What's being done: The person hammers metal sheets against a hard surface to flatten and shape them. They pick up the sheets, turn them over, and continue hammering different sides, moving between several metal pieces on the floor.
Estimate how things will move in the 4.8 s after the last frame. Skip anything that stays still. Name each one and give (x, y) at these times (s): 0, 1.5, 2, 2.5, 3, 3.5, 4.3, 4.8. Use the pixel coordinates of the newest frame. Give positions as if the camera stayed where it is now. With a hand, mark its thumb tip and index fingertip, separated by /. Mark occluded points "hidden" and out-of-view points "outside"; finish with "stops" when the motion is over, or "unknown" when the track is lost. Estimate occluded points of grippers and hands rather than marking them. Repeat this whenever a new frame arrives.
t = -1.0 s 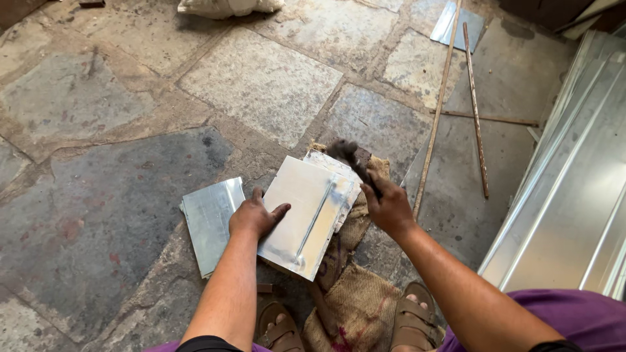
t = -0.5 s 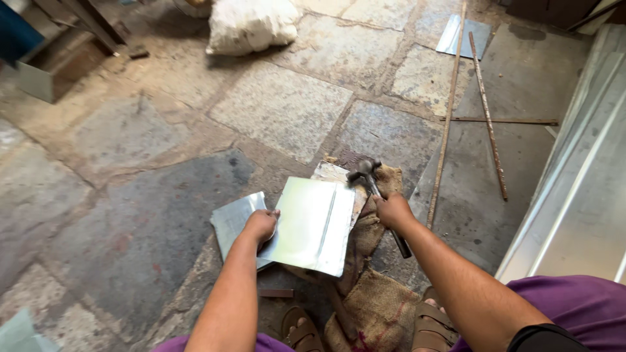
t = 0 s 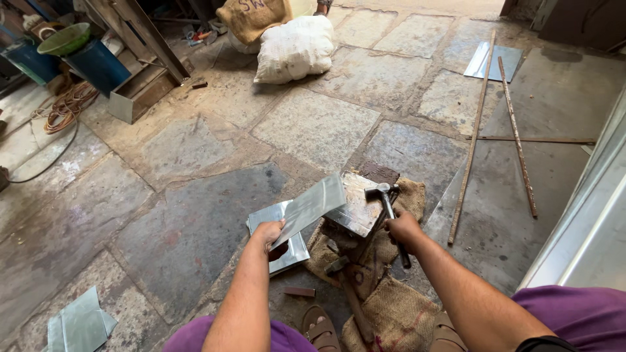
galvanized metal sheet with a seam: (308, 209) (344, 240) (330, 235) (335, 240) (334, 233) (335, 230) (329, 223) (326, 221)
ball-peen hammer: (391, 215) (387, 198) (390, 190) (377, 203) (376, 196) (377, 192) (371, 217) (370, 224)
left hand: (285, 218)/(285, 232) (311, 233)/(308, 238) (315, 236)/(292, 236) (318, 239)/(297, 239) (317, 234)/(296, 236) (318, 232)/(298, 236) (313, 227)/(294, 234) (311, 225)/(293, 235)
right hand: (386, 223)/(389, 214) (400, 221)/(398, 202) (400, 212)/(401, 192) (389, 222)/(388, 200) (390, 211)/(388, 192) (387, 208)/(388, 188) (379, 227)/(376, 215) (385, 237)/(379, 221)

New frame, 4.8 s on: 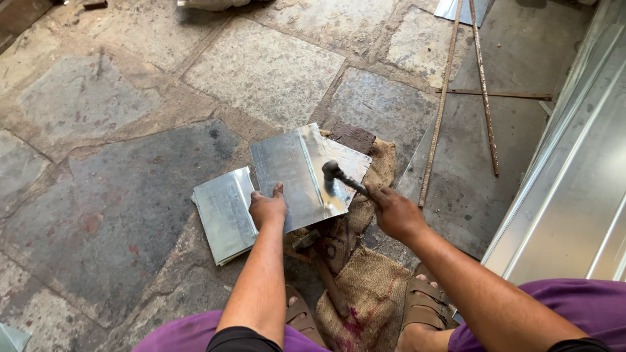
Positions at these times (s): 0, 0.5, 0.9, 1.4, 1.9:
ball-peen hammer: (354, 184) (357, 181) (360, 181) (361, 195) (364, 191)
right hand: (371, 199)/(364, 180) (373, 195)/(366, 177) (372, 196)/(366, 188) (379, 207)/(371, 186) (384, 209)/(378, 191)

